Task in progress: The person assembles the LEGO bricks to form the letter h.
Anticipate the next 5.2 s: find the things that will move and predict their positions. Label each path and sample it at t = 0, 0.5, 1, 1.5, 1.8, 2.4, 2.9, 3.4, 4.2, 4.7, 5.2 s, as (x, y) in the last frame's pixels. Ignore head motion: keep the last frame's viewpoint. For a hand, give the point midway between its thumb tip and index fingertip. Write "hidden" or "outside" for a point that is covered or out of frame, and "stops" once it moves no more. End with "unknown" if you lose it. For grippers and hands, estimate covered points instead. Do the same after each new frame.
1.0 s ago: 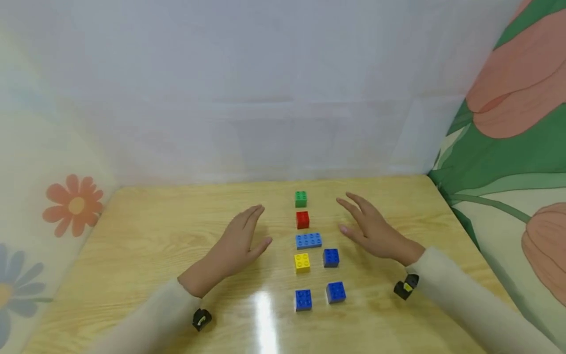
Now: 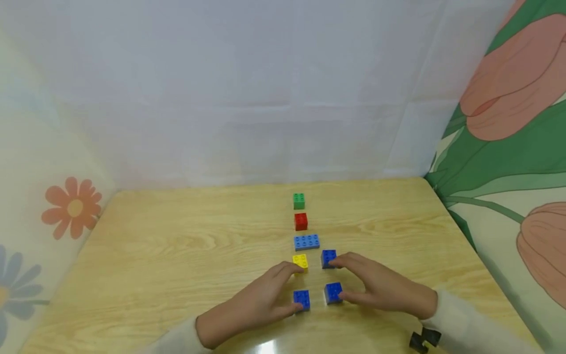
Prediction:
dark blue square brick: (302, 300) (302, 300) (302, 301) (300, 302) (299, 302) (289, 300) (276, 293) (265, 284) stops
dark blue square brick: (333, 293) (333, 293) (334, 294) (331, 291) (327, 285) (307, 281) (286, 273) (271, 271) (261, 272) stops
left hand: (286, 283) (282, 297) (281, 299) (282, 300) (280, 300) (268, 300) (255, 292) (244, 282) stops
right hand: (314, 276) (316, 290) (316, 292) (313, 288) (309, 281) (291, 277) (270, 271) (253, 266) (243, 267) stops

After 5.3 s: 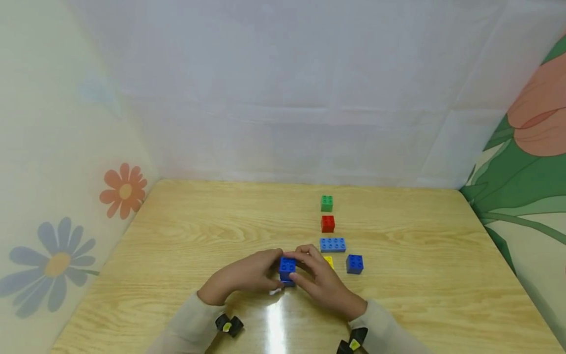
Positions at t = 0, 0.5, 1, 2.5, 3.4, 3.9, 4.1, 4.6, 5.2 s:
right hand: (270, 263) (271, 263) (271, 263) (270, 266) (269, 266) (268, 267) (269, 267) (273, 261) (307, 242)

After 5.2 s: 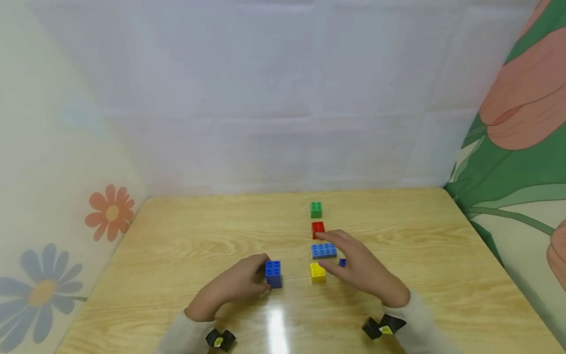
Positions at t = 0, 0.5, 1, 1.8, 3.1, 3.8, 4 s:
left hand: (254, 277) (252, 269) (266, 249) (303, 259) (301, 267) stops
right hand: (298, 248) (319, 253) (322, 253) (324, 259) (325, 266) (323, 270) (323, 271)

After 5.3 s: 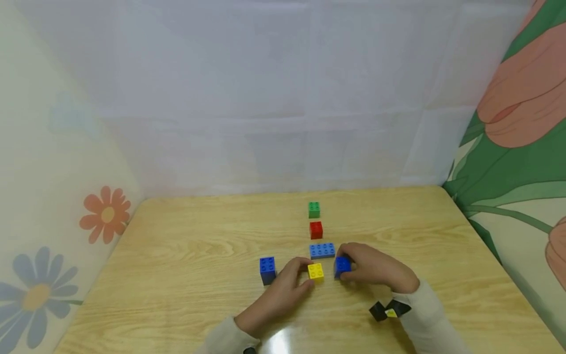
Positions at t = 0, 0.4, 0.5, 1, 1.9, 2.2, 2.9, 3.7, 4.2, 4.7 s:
dark blue square brick: (342, 266) (339, 263) (338, 263) (329, 261) (318, 266) stops
right hand: (320, 268) (317, 264) (315, 264) (307, 262) (295, 268) stops

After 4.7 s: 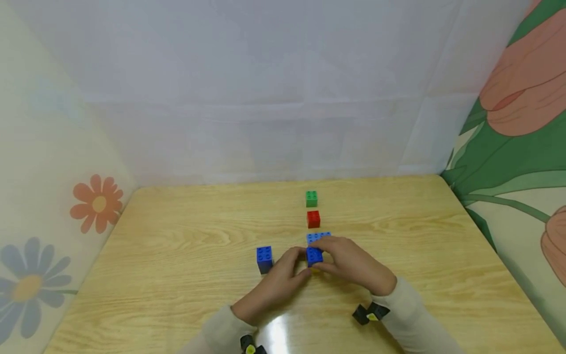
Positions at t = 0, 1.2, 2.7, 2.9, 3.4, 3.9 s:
left hand: (293, 258) (292, 258) (271, 239) (257, 240) (244, 254) (246, 258)
right hand: (292, 257) (291, 258) (307, 226) (307, 230) (306, 237) (306, 239)

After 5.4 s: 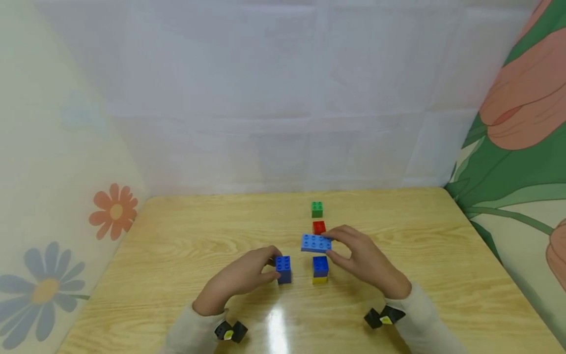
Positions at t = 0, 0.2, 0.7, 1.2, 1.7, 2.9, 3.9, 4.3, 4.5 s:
dark blue square brick: (284, 278) (289, 277) (295, 277) stops
dark blue square brick: (283, 265) (287, 265) (293, 266) (297, 270) stops
light blue long brick: (317, 243) (313, 248) (308, 254) (306, 258) stops
left hand: (265, 264) (268, 263) (276, 264) stops
right hand: (304, 244) (301, 247) (297, 254) (295, 258) stops

